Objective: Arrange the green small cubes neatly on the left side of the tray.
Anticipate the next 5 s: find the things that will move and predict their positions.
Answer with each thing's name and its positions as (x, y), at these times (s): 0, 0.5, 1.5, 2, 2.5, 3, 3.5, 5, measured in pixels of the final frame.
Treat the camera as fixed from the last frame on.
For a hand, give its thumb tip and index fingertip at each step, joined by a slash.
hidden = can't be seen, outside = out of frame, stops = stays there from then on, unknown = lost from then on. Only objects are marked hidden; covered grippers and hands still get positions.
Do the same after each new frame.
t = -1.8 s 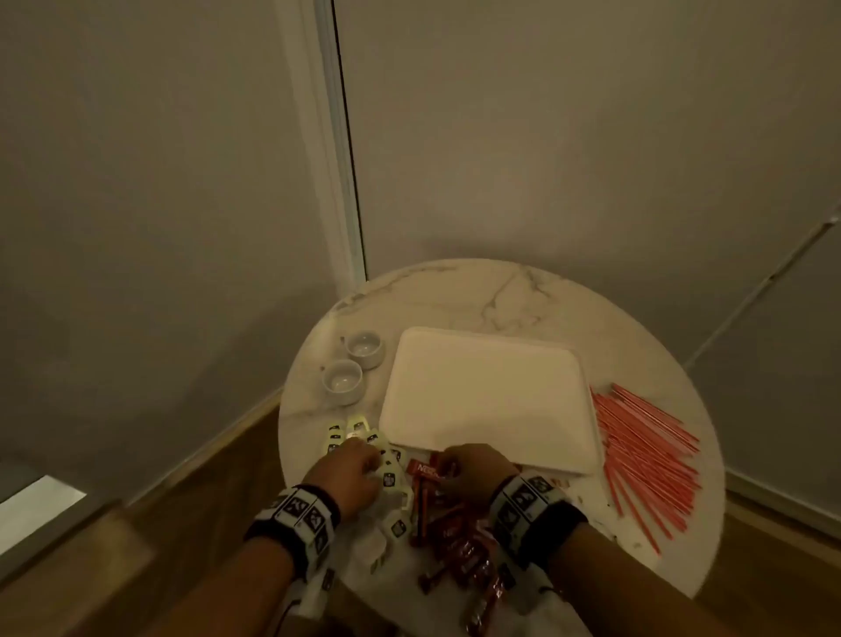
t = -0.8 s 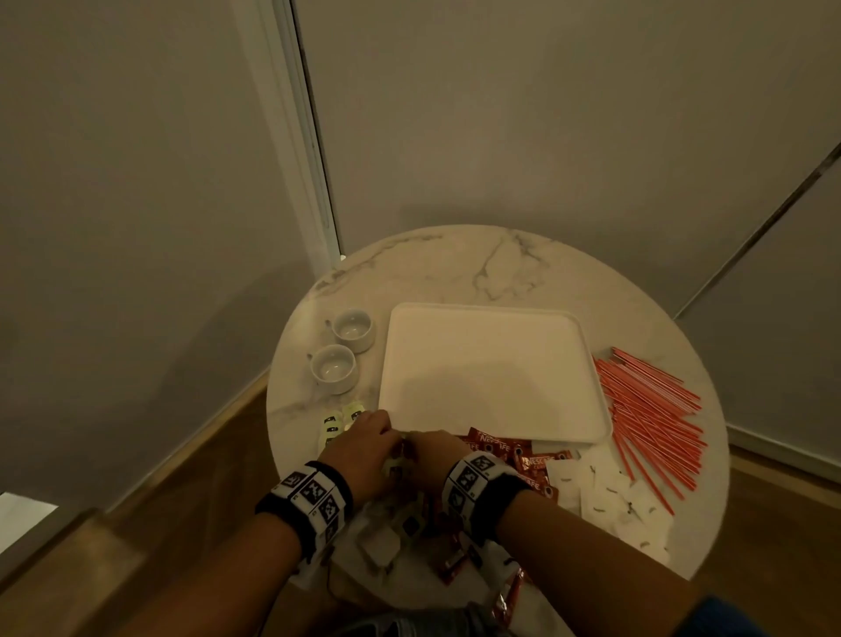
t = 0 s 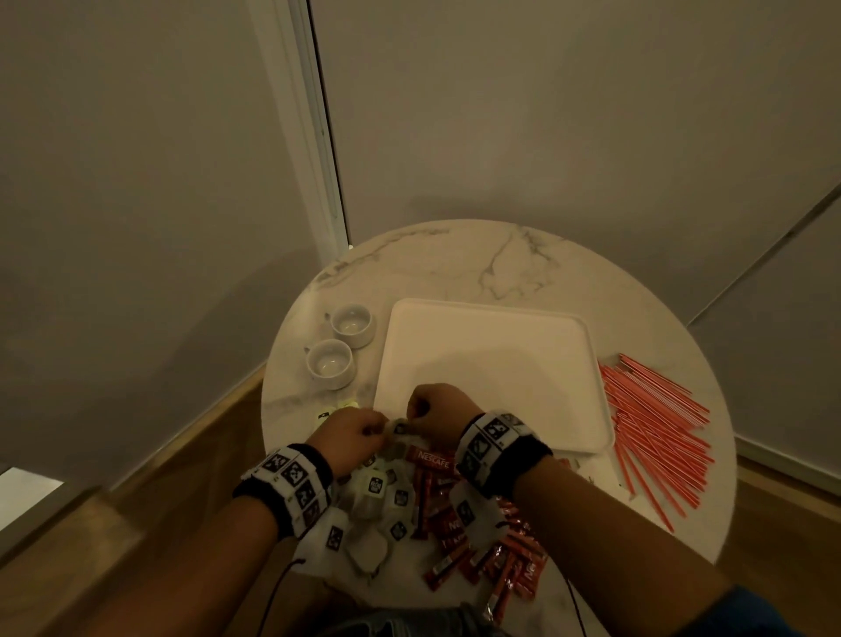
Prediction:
green-tagged tea bag: (399, 429) (416, 396) (420, 318) (412, 309) (408, 308) stops
left hand: (383, 436)/(384, 445) (404, 390)/(410, 408) (410, 345)/(395, 332) (426, 377)/(427, 377) (421, 379)/(422, 376) (415, 381)/(417, 376) (406, 381)/(409, 375) (355, 445)/(362, 426)
right hand: (401, 423)/(411, 418) (414, 379)/(405, 377) (430, 307)/(430, 308) (421, 295)/(417, 299) (414, 295)/(415, 301) (399, 313)/(422, 312) (390, 316)/(413, 316) (394, 446)/(396, 446)

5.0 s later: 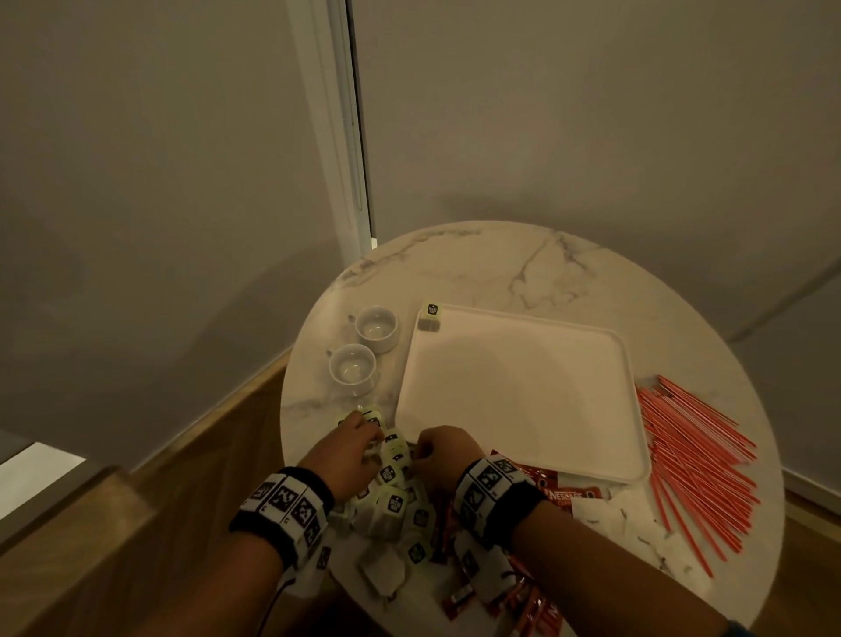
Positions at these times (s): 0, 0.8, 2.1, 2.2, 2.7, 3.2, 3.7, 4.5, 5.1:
green-tagged tea bag: hidden (423, 383) (434, 343) (434, 341) (431, 336) (439, 338) (437, 336) (427, 323) (428, 324)
left hand: (376, 458)/(383, 438) (409, 368)/(415, 383) (426, 333)/(427, 338) (427, 331)/(429, 334) (419, 320)/(424, 322) (438, 346)/(444, 343) (438, 362)/(422, 347) (449, 380)/(440, 373) (444, 367)/(436, 361)
right hand: (416, 462)/(418, 461) (424, 390)/(434, 389) (436, 362)/(437, 358) (436, 355)/(433, 357) (438, 356)/(443, 338) (444, 326)/(448, 328) (444, 335)/(445, 329) (437, 319)/(440, 311) (440, 318)/(442, 315)

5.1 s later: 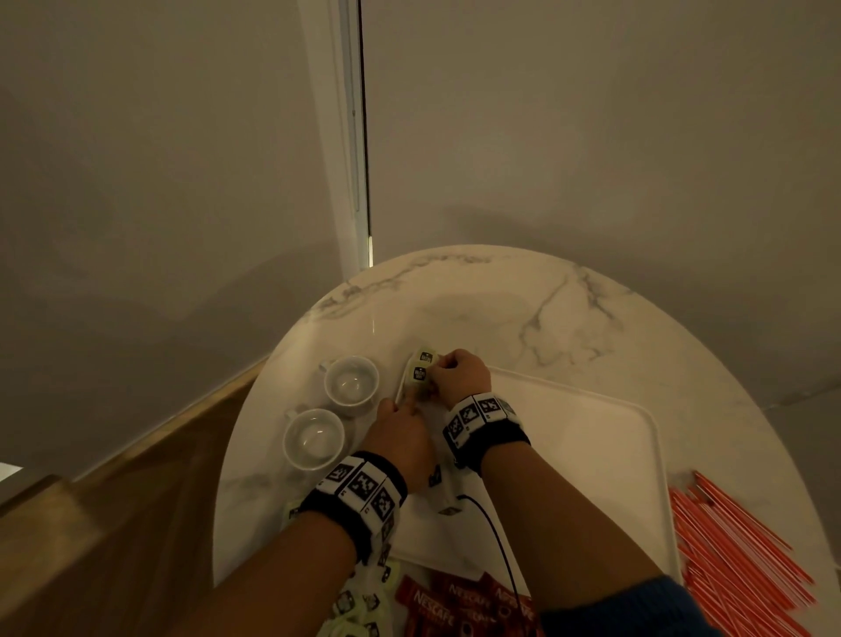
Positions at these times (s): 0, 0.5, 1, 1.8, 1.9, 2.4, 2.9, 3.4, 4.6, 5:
green-tagged tea bag: hidden hidden hidden (407, 612) (398, 611) (450, 580) (440, 583) (446, 552) (434, 571) (452, 563)
green-tagged tea bag: hidden hidden hidden (387, 508) (380, 499) (364, 530) (353, 515) (355, 527) (369, 525) (393, 521)
left hand: (432, 446)/(423, 431) (416, 446)/(425, 437) (365, 566)/(364, 538) (410, 527)/(440, 491) (395, 493)/(442, 469) (419, 551)/(421, 535) (398, 516)/(390, 521) (419, 524)/(415, 526) (425, 504)/(446, 509) (443, 515)/(463, 514)
right hand: (433, 372)/(436, 371) (439, 387)/(448, 391) (424, 525)/(428, 532) (408, 568)/(397, 553) (406, 575)/(403, 532) (458, 560)/(467, 497) (462, 547)/(470, 515) (466, 526)/(471, 494) (442, 538)/(459, 552) (455, 489)/(460, 492)

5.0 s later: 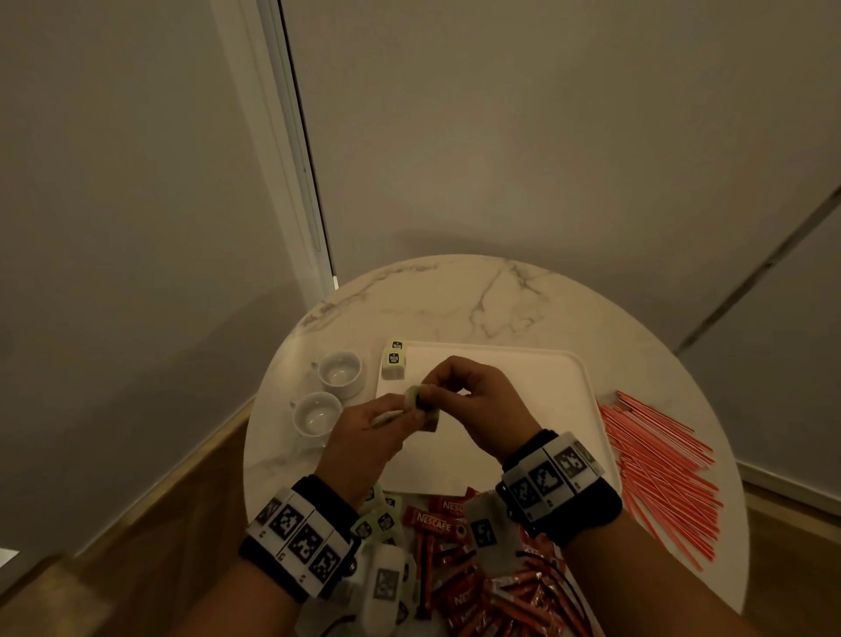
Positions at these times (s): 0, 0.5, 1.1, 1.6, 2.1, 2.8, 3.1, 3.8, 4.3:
green-tagged tea bag: (420, 406) (404, 380) (393, 370) stops
green-tagged tea bag: (385, 418) (388, 414) (391, 411) (392, 405) (392, 404) (389, 403) (389, 402) (399, 395) (433, 380)
left hand: (417, 406)/(430, 406) (405, 407)/(401, 389) (398, 411)/(400, 390) (398, 407)/(406, 383) (396, 406)/(401, 386) (394, 407)/(404, 390) (396, 406)/(406, 392) (403, 411)/(402, 376) (412, 385)/(420, 385)
right hand: (422, 389)/(426, 391) (408, 373)/(409, 373) (393, 370)/(399, 367) (394, 367)/(400, 360) (410, 361)/(413, 360) (409, 364)/(412, 363) (410, 368)/(411, 369) (404, 376)/(402, 374) (439, 367)/(446, 370)

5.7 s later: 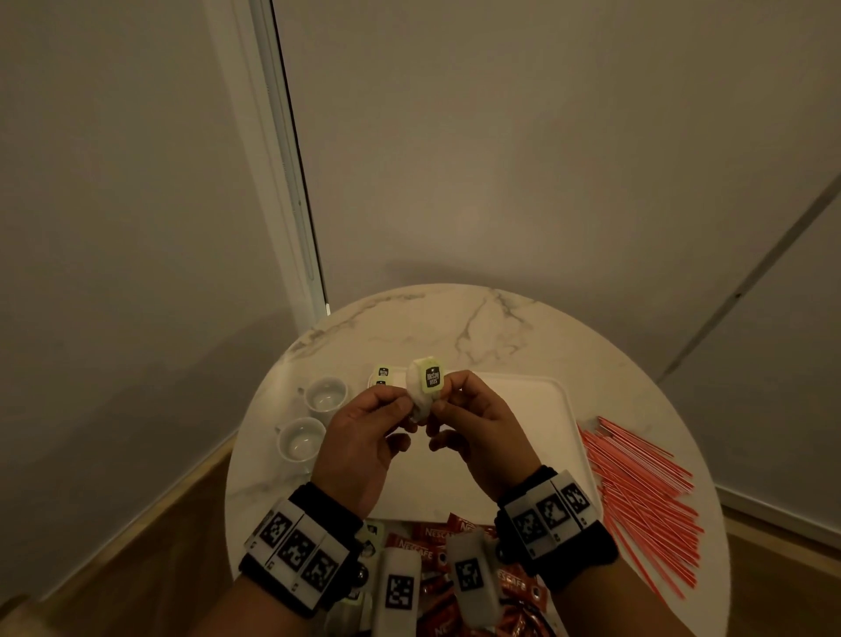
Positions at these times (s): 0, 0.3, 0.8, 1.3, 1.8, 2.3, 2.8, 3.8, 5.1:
green-tagged tea bag: (424, 385) (428, 387) (427, 390) (433, 399) (419, 395) (406, 392) (390, 385) (378, 410) (374, 414)
left hand: (404, 402)/(417, 401) (396, 396)/(411, 401) (401, 393)/(422, 389) (440, 418)/(455, 412) (428, 409)/(444, 401) (393, 413)/(400, 400) (377, 406)/(378, 395) (376, 440)/(380, 418) (342, 471)/(348, 462)
right hand: (437, 409)/(436, 399) (440, 415)/(439, 404) (444, 411)/(444, 405) (428, 380)/(432, 383) (425, 377)/(425, 381) (410, 374)/(412, 377) (392, 409)/(390, 399) (386, 426)/(391, 420) (390, 436)/(395, 439)

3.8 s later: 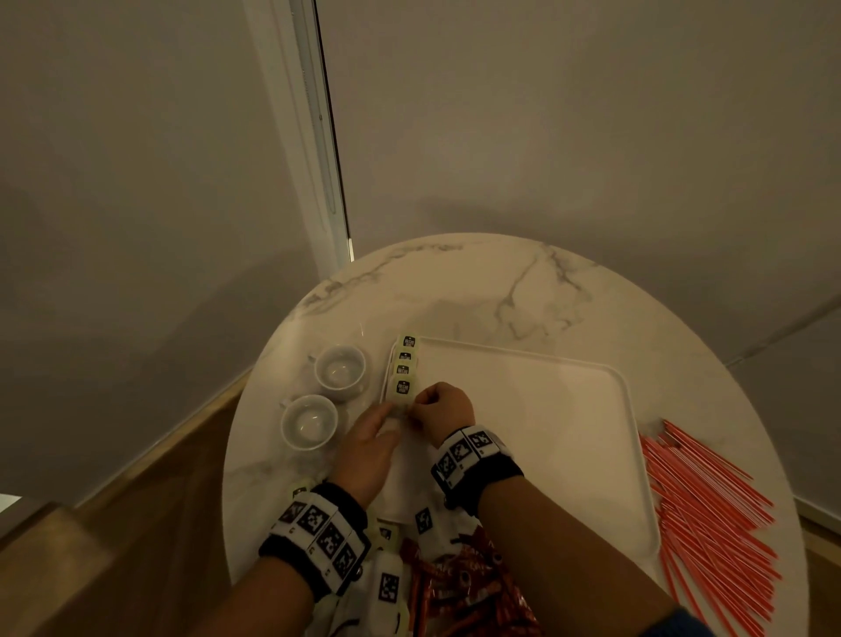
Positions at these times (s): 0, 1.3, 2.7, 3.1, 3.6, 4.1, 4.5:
green-tagged tea bag: hidden hidden (418, 491) (427, 477) (444, 473) stops
small bunch of green-tagged tea bags: hidden hidden (378, 502) (371, 521) (370, 509) (358, 490) (360, 498)
left hand: (396, 431)/(403, 403) (354, 473)/(362, 464) (390, 485)/(426, 458) (396, 498)/(413, 452) (420, 509)/(418, 492) (402, 477)/(390, 488) (403, 485)/(404, 490)
right hand: (408, 409)/(414, 404) (413, 428)/(418, 432) (423, 522)/(436, 497) (434, 505)/(440, 508) (460, 498)/(466, 507) (464, 513)/(464, 504) (434, 507)/(426, 484)

